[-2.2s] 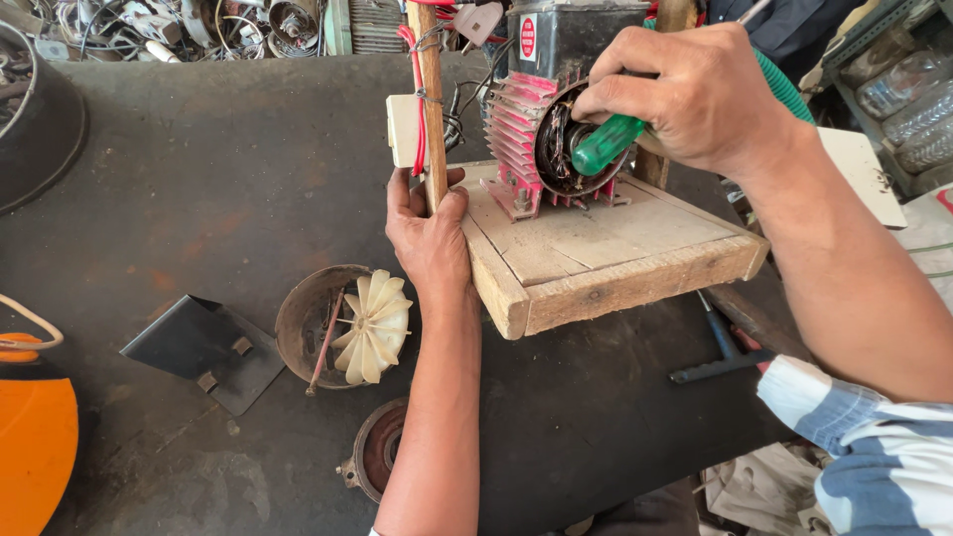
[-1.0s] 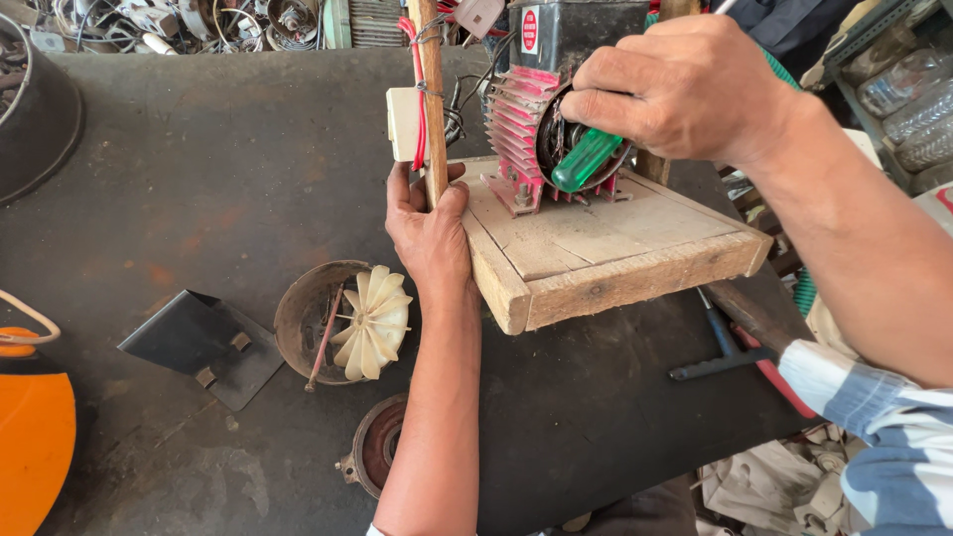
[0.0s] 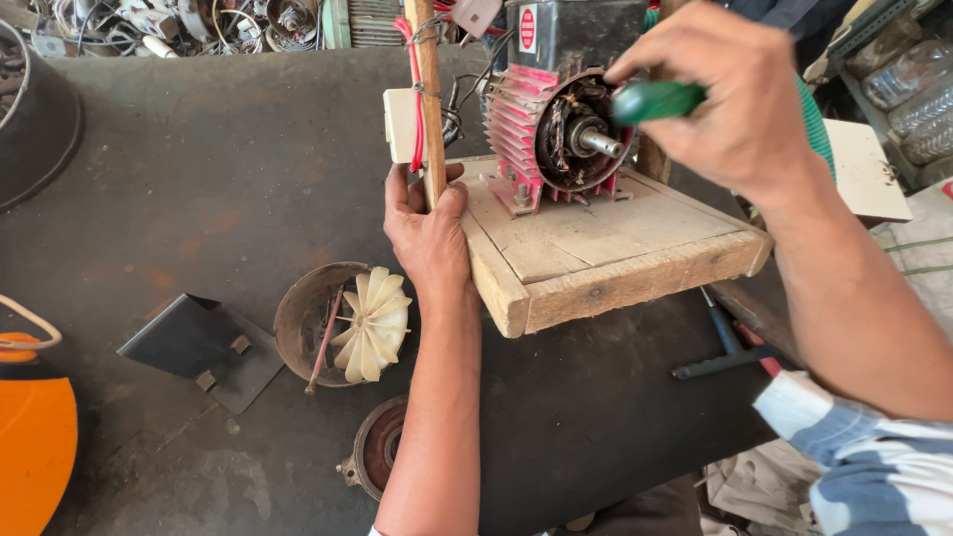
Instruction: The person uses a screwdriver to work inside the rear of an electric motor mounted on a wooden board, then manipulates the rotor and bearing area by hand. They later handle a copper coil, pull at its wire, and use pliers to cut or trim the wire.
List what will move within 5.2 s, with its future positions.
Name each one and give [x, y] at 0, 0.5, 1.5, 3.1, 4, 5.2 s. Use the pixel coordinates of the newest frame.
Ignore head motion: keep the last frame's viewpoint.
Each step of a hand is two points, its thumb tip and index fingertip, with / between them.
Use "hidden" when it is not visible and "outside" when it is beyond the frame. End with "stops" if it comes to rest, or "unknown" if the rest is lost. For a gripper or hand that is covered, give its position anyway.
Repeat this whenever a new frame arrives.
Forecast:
green-handled screwdriver: [673, 98] [629, 114] [605, 128] [680, 19] [923, 187] [651, 273]
red electric motor on wooden stand: [545, 158] [529, 160] [530, 157] [530, 146] stops
left hand: [458, 189]/[418, 148] [445, 192]/[407, 153] [450, 189]/[413, 150] [451, 151]/[387, 100] [440, 173]/[407, 129] [444, 174]/[400, 132]
right hand: [636, 92]/[633, 81] [578, 109]/[585, 106] [588, 108]/[564, 108] [608, 39]/[622, 23] [869, 191]/[868, 182] [609, 264]/[620, 240]

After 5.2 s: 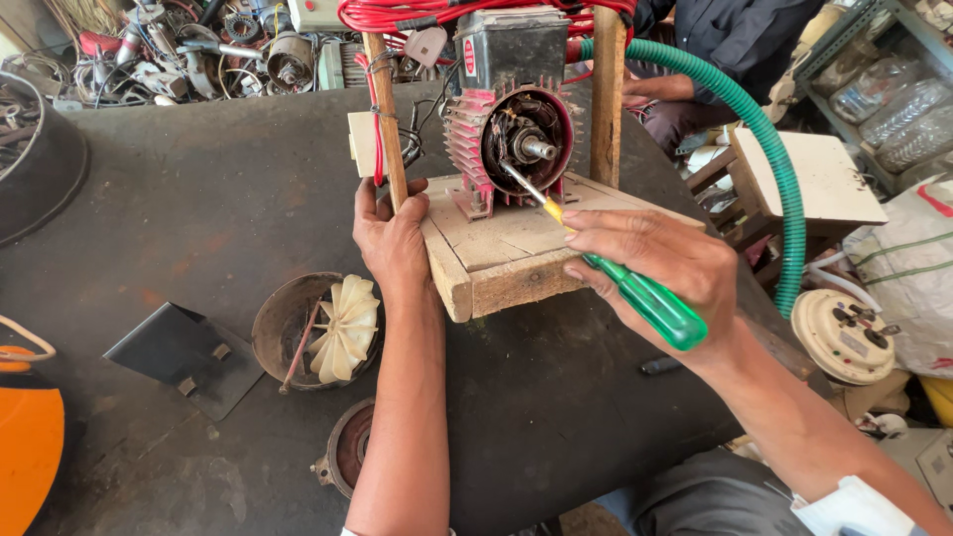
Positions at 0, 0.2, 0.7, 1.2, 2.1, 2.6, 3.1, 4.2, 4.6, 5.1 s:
right hand: [570, 263]/[575, 238] [569, 263]/[568, 244] [568, 271]/[568, 256] [574, 270]/[576, 256] [567, 272]/[569, 257] [564, 272]/[567, 256] [564, 272]/[558, 252] [567, 264]/[565, 248] stops

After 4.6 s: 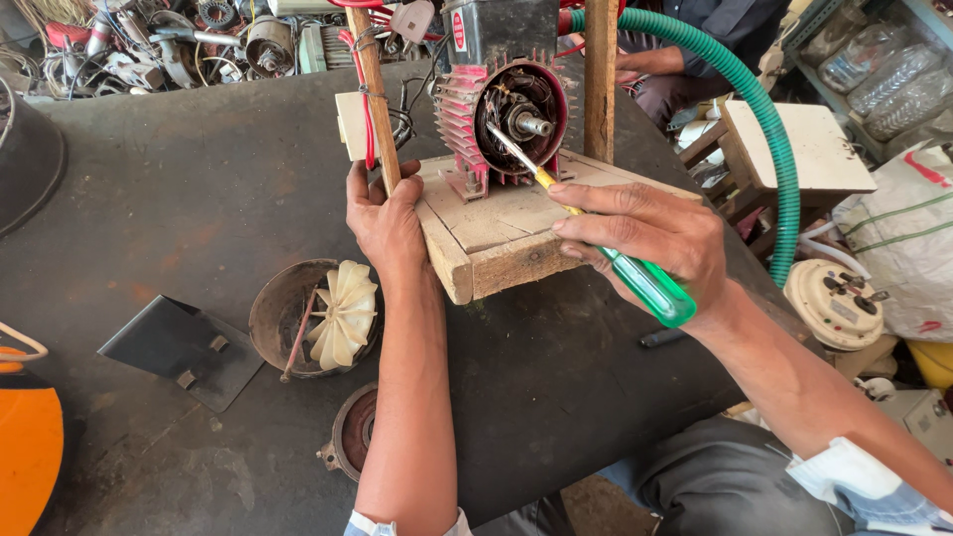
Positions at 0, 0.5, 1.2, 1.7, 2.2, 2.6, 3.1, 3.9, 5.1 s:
green-handled screwdriver: [596, 240] [597, 240] [598, 258] [830, 194] [652, 292] [556, 337] stops
right hand: [563, 245]/[563, 227] [562, 245]/[563, 229] [561, 261]/[564, 242] [889, 192]/[824, 162] [635, 326]/[629, 320] [561, 367]/[544, 330] [551, 122]/[555, 92] [521, 105]/[533, 87] [537, 159]/[547, 147]

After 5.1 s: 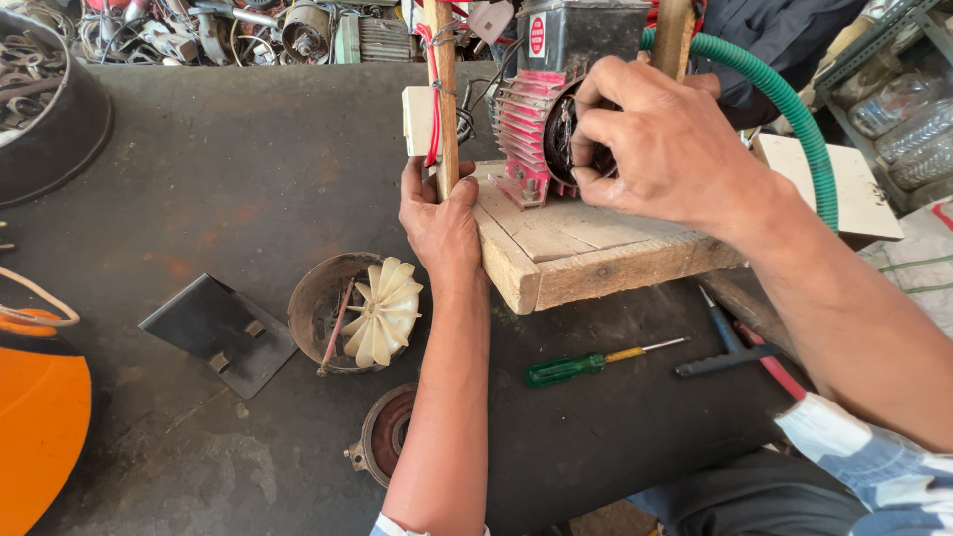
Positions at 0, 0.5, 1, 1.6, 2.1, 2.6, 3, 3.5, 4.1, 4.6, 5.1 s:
right hand: [588, 173]/[600, 162] [594, 171]/[607, 156] [583, 141]/[599, 126] [576, 134]/[564, 116] [561, 126]/[579, 101] [579, 110]/[588, 97] [590, 101]/[597, 99] [598, 96]/[599, 96] [600, 138]/[605, 123] [581, 193]/[582, 146] [575, 211]/[567, 146]

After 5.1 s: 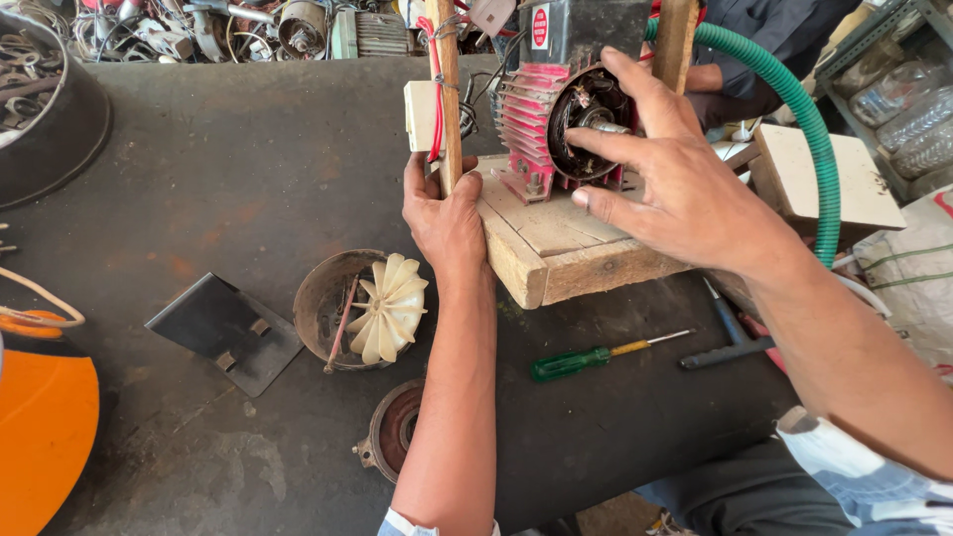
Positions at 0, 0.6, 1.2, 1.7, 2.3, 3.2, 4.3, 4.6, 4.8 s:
right hand: [579, 206]/[570, 140] [571, 226]/[566, 140] [563, 230]/[567, 148] [558, 241]/[557, 143] [557, 240]/[568, 139] [564, 245]/[559, 144] [562, 247]/[554, 147] [562, 247]/[551, 153] [556, 237]/[553, 152]

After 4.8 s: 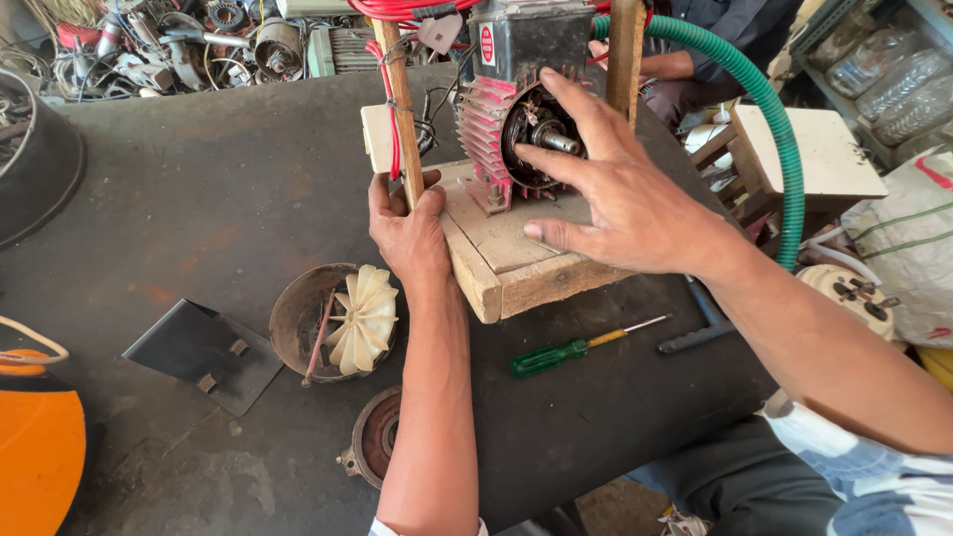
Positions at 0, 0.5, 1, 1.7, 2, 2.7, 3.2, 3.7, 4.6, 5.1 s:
right hand: [528, 235]/[519, 153] [545, 124]/[534, 80] [541, 117]/[539, 100] [553, 106]/[566, 105] [560, 93]/[567, 91] [567, 97]/[547, 89] [566, 110]/[556, 89] [564, 99]/[560, 82] [549, 108]/[561, 104] [535, 102]/[542, 90]

